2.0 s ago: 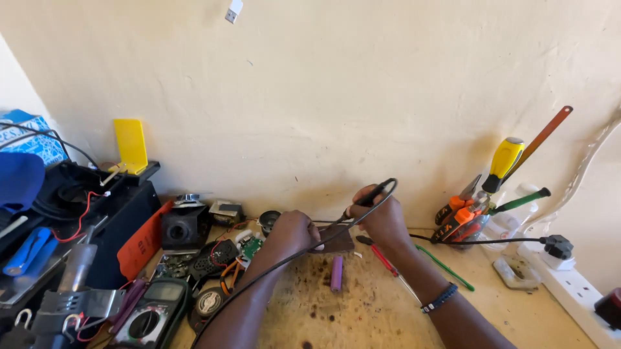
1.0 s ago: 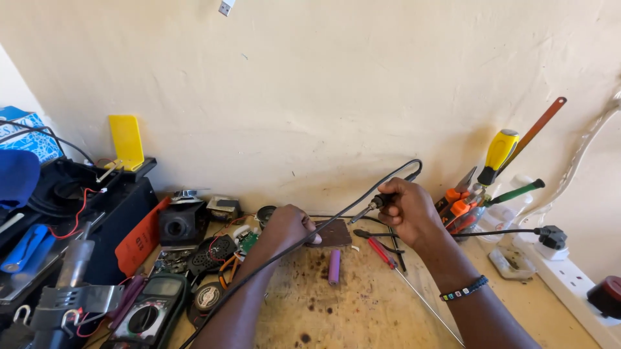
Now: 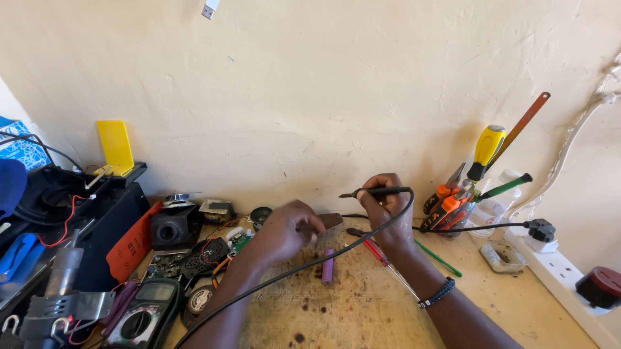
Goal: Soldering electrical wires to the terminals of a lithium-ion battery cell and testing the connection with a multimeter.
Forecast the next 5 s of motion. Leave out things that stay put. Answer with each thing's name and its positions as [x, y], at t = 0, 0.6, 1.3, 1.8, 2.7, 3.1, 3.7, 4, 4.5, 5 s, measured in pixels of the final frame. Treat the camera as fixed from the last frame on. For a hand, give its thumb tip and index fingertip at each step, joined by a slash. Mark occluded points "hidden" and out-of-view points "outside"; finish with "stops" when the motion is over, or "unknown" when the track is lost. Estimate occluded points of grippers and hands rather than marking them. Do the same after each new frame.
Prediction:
black soldering iron: [374, 192] [367, 191] [347, 199] [336, 194] [343, 196] [341, 198] [370, 188] [385, 188] [376, 192] [372, 192]
purple lithium-ion battery cell: [328, 266] [322, 258] [321, 249] [315, 210] [330, 212] [326, 213] [317, 208] [319, 215] [327, 232] [326, 233]
silver solder wire: hidden hidden hidden hidden hidden [288, 210] [279, 234] [282, 239] [285, 254] [284, 254]
left hand: [311, 238]/[322, 235] [320, 242]/[326, 240] [321, 260]/[328, 262] [319, 221]/[315, 207] [298, 195]/[304, 204] [309, 215]/[304, 219] [303, 210]/[300, 215] [307, 214]/[304, 219] [316, 228]/[316, 232] [317, 232]/[316, 234]
right hand: [361, 195]/[365, 190] [356, 193]/[365, 187] [334, 203]/[336, 191] [320, 223]/[324, 197] [330, 218]/[332, 188] [333, 217]/[332, 192] [373, 186]/[362, 171] [391, 172]/[369, 185] [385, 170]/[370, 193] [376, 174]/[362, 194]

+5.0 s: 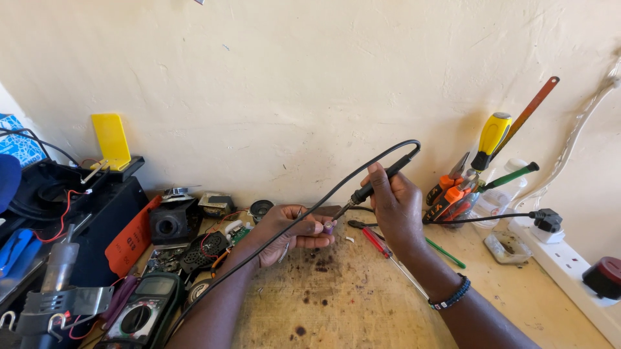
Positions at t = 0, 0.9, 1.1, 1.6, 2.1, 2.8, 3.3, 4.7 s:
black soldering iron: [374, 185] [373, 176] [385, 175] [400, 171] [377, 187] [372, 190] [370, 192] [368, 195]
right hand: [377, 167]/[364, 187] [365, 172]/[361, 169] [381, 170]/[373, 167] [410, 164]/[403, 161] [369, 193]/[369, 183] [365, 189]/[367, 187] [363, 192]/[365, 189] [359, 198]/[362, 195]

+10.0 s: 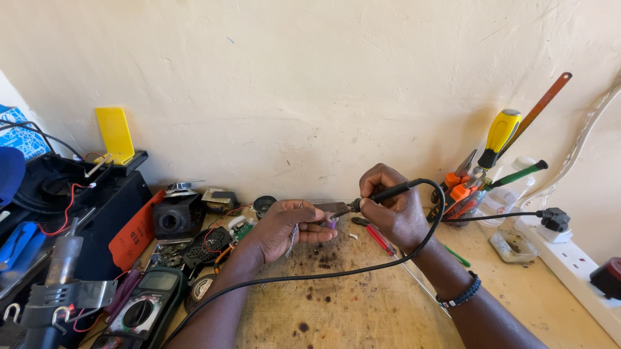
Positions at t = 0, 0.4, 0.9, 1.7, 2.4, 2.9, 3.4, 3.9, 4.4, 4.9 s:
black soldering iron: [374, 198] [374, 197] [373, 197] [373, 197] [375, 196] [377, 187] [356, 184] [354, 182] [341, 196] [340, 204]
purple lithium-ion battery cell: [330, 223] [330, 223] [331, 223] [331, 223] [330, 224] [323, 220] [320, 210] [324, 212] [326, 226] [324, 237]
silver solder wire: [293, 238] [292, 237] [293, 238] [293, 238] [293, 238] [287, 233] [279, 223] [282, 225] [283, 229] [286, 237]
left hand: [317, 213]/[320, 217] [317, 214]/[320, 217] [318, 214]/[320, 218] [317, 214]/[320, 218] [318, 213]/[320, 218] [310, 207]/[312, 210] [287, 199]/[288, 205] [291, 202]/[290, 208] [305, 208]/[302, 210] [314, 216]/[312, 219]
right hand: [362, 203]/[366, 200] [362, 203]/[367, 199] [362, 203]/[367, 200] [363, 202]/[368, 199] [363, 201]/[368, 199] [365, 186]/[371, 184] [346, 199]/[332, 185] [337, 215]/[338, 179] [333, 227]/[325, 197] [327, 224]/[320, 201]

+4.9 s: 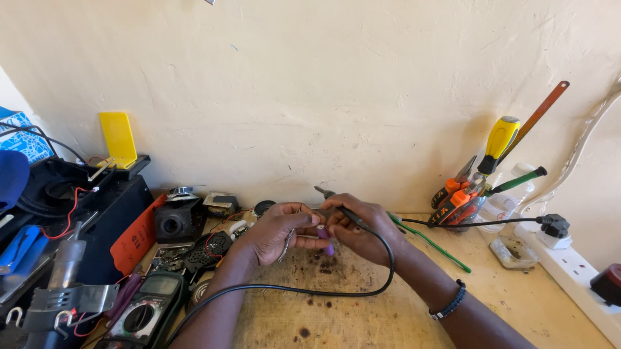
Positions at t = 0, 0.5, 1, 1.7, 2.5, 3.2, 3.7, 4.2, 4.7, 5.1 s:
black soldering iron: [343, 208] [372, 187] [380, 195] [376, 199] stops
silver solder wire: [288, 240] [284, 251] [290, 253] stops
left hand: [316, 220]/[314, 223] [320, 229]/[315, 230] stops
right hand: [329, 228]/[322, 205] [384, 172]/[362, 181] [387, 168]/[369, 192] [374, 176]/[365, 199] [369, 181]/[359, 205] [369, 181]/[358, 205] [369, 181]/[360, 205] [369, 182]/[360, 205] [371, 180]/[360, 204] [372, 177]/[361, 200]

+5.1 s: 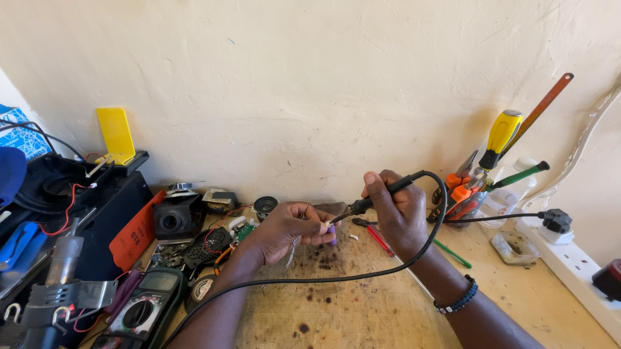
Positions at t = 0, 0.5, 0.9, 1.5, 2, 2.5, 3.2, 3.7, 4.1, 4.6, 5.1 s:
black soldering iron: [376, 198] [374, 199] [374, 199] [373, 199] [372, 200] [374, 199] [335, 154] [226, 169] [155, 207] [149, 249] [149, 249]
purple lithium-ion battery cell: [332, 234] [331, 234] [331, 234] [331, 234] [331, 234] [332, 234] [346, 240] [351, 243] [354, 246] [339, 239] [324, 232]
silver solder wire: [293, 249] [293, 249] [294, 249] [295, 249] [295, 248] [297, 247] [318, 254] [328, 265] [327, 249] [322, 266] [312, 254]
left hand: [322, 228]/[318, 229] [323, 227]/[319, 228] [323, 229]/[319, 228] [322, 227]/[318, 228] [322, 224]/[318, 225] [322, 222]/[318, 224] [338, 221]/[334, 223] [344, 224]/[341, 226] [345, 227]/[339, 228] [336, 228]/[334, 224] [320, 219]/[320, 222]
right hand: [372, 174]/[361, 197] [371, 176]/[360, 200] [372, 175]/[361, 198] [368, 177]/[359, 202] [368, 177]/[359, 201] [373, 176]/[362, 199] [322, 134]/[329, 153] [204, 164]/[222, 173] [125, 217]/[151, 211] [237, 205]/[229, 188] [335, 251]/[336, 239]

